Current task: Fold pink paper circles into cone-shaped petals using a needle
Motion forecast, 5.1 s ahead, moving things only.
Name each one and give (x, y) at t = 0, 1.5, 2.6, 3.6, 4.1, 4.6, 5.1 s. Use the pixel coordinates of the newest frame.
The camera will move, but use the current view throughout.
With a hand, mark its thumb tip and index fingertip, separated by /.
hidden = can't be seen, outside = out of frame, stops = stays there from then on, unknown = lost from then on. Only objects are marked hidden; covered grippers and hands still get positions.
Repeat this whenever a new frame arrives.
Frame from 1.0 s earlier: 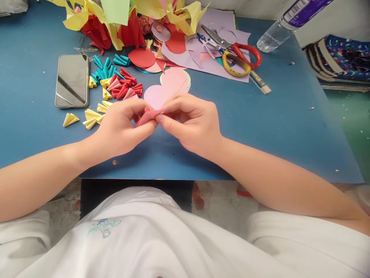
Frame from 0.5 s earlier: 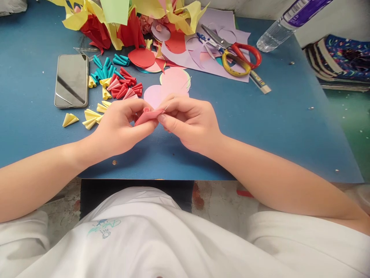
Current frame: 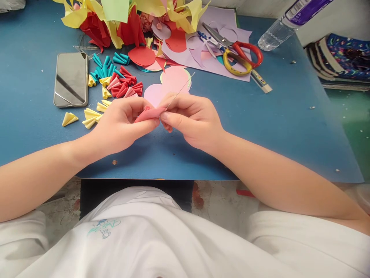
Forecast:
long thin needle: (181, 90) (180, 92) (182, 92) (186, 97) (183, 92) (185, 93) (180, 92)
right hand: (155, 118)/(155, 121) (158, 116)/(162, 118) (155, 119)/(163, 122) (161, 120)/(167, 123) (160, 119)/(160, 119) (161, 118)/(162, 121) (157, 118)/(162, 125)

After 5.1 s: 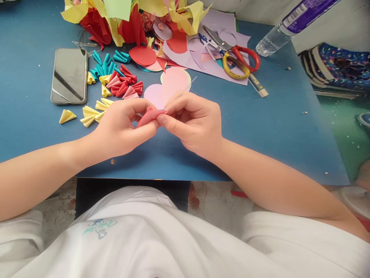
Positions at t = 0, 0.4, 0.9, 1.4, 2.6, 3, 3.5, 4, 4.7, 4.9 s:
folded pink paper circle: (150, 117) (150, 115) (151, 114) (151, 115) (150, 113) (149, 114) (149, 114) (155, 118) (152, 123) (152, 124)
long thin needle: (182, 93) (181, 89) (189, 88) (181, 88) (174, 86) (171, 87) (170, 87) (158, 87) (144, 100) (145, 102)
left hand: (158, 123)/(154, 129) (157, 121)/(149, 128) (157, 121)/(138, 128) (156, 123)/(135, 129) (153, 121)/(131, 127) (151, 122)/(133, 127) (152, 121)/(135, 127) (153, 118)/(156, 105) (157, 114)/(152, 112) (155, 116)/(152, 111)
right hand: (157, 119)/(162, 125) (159, 116)/(156, 121) (163, 115)/(165, 120) (158, 117)/(164, 120) (156, 119)/(156, 116) (156, 115)/(154, 118) (148, 117)/(159, 119) (151, 119)/(158, 118) (156, 120)/(149, 124) (154, 122)/(151, 125)

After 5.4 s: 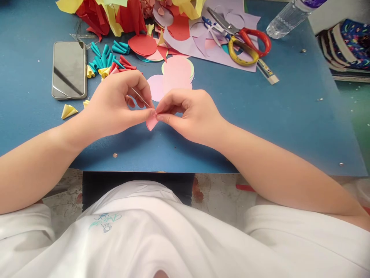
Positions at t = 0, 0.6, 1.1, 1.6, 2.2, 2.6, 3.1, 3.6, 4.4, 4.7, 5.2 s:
folded pink paper circle: (151, 120) (150, 124) (150, 122) (151, 122) (154, 122) (151, 114) (154, 109) (154, 105) (155, 107) stops
long thin needle: (143, 100) (143, 104) (143, 103) (146, 108) (149, 109) (147, 104) (147, 98) (148, 97) (155, 105) (143, 100) (153, 104)
left hand: (153, 114)/(147, 106) (152, 122)/(151, 111) (152, 117)/(149, 107) (153, 121)/(158, 95) (152, 124)/(162, 99) (152, 115)/(150, 90) (153, 111)/(149, 88) (158, 111)/(153, 73) (155, 116)/(161, 81) (156, 111)/(159, 92) (159, 111)/(156, 107)
right hand: (154, 120)/(155, 119) (152, 124)/(160, 122) (153, 126)/(169, 120) (158, 127)/(178, 120) (155, 128)/(180, 118) (146, 117)/(159, 117) (144, 114)/(161, 110) (160, 106)/(167, 109) (157, 114)/(168, 108) (165, 108)/(171, 111) (164, 107)/(170, 107)

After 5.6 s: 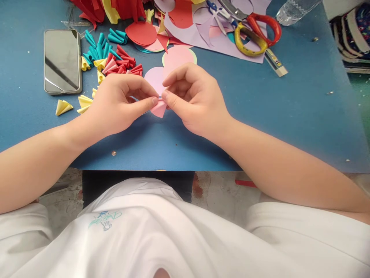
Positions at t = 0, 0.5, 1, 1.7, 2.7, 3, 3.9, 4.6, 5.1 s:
folded pink paper circle: (159, 107) (158, 108) (156, 109) (156, 109) (153, 111) (155, 109) (153, 107) (150, 101) (147, 90)
long thin needle: (147, 100) (142, 119) hidden hidden hidden hidden (143, 99) (158, 91) (161, 67)
left hand: (157, 102)/(159, 104) (154, 103)/(161, 97) (156, 107)/(160, 103) (155, 110)/(160, 106) (149, 112)/(157, 110) (149, 111)/(157, 109) (155, 102)/(156, 104) (148, 98)/(151, 99) (147, 92)/(150, 85)
right hand: (161, 99)/(167, 91) (158, 98)/(168, 92) (157, 106)/(168, 99) (160, 108)/(167, 100) (164, 110)/(168, 109) (163, 109)/(165, 106) (155, 103)/(161, 102) (169, 94)/(174, 100) (181, 75)/(187, 78)

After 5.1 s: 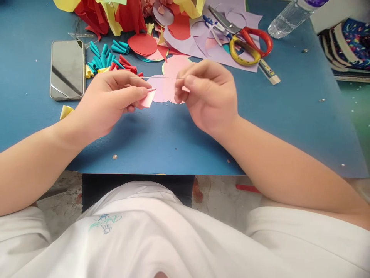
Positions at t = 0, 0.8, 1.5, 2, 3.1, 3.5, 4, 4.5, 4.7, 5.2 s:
folded pink paper circle: (148, 97) (162, 97) (162, 100) (157, 98) (153, 106) (151, 105) (154, 107) (155, 109) (154, 109) (149, 113)
long thin needle: (162, 77) (154, 88) (166, 79) (163, 86) (197, 75) (188, 86) (183, 87) (174, 94) (177, 91) (165, 106)
left hand: (148, 99)/(152, 93) (162, 110)/(161, 100) (152, 105)/(163, 92) (154, 106)/(161, 92) (161, 120)/(156, 105) (161, 120)/(152, 106) (164, 122)/(155, 109) (168, 124)/(155, 109) (164, 126)/(155, 110) (163, 126)/(152, 112)
right hand: (180, 85)/(185, 88) (153, 106)/(154, 108) (155, 109)/(157, 115) (153, 114)/(159, 117) (147, 115)/(168, 108) (155, 96)/(162, 114) (152, 108)/(158, 97) (151, 119)/(160, 109) (147, 120)/(160, 112) (143, 123)/(161, 123)

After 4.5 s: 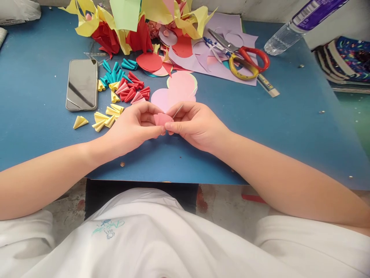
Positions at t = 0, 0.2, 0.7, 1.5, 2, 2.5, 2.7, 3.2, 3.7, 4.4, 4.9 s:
folded pink paper circle: (163, 120) (162, 120) (157, 123) (155, 134) (156, 133) (155, 133) (155, 133) (155, 133) (156, 138) (163, 142) (163, 142)
long thin needle: (181, 108) (183, 106) (173, 118) (166, 131) (163, 138) (162, 138) (161, 139) (161, 138) (162, 143) (160, 131) (160, 131)
pink paper cone petal: (123, 88) (123, 88) (123, 88) (123, 88) (122, 87) (119, 89) (119, 91) (138, 103) (144, 104) (155, 105) (165, 118)
pink paper cone petal: (138, 98) (138, 98) (138, 98) (138, 98) (138, 98) (138, 98) (138, 98) (138, 98) (147, 101) (161, 104) (170, 119)
left hand: (175, 134)/(162, 120) (171, 136)/(162, 121) (170, 136)/(159, 122) (164, 149)/(156, 151) (122, 88)/(126, 84) (118, 93)/(120, 94) (118, 95)/(122, 94) (141, 100)/(140, 103) (140, 105)/(142, 108) (151, 106)/(156, 108) (163, 114)/(166, 120)
right hand: (160, 130)/(167, 119) (156, 131)/(167, 122) (152, 133)/(167, 133) (156, 151)/(164, 143) (155, 141)/(166, 138) (154, 142)/(165, 138) (154, 141)/(165, 138) (155, 142)/(165, 140) (155, 144)/(170, 142) (158, 127)/(163, 124) (165, 121)/(165, 124)

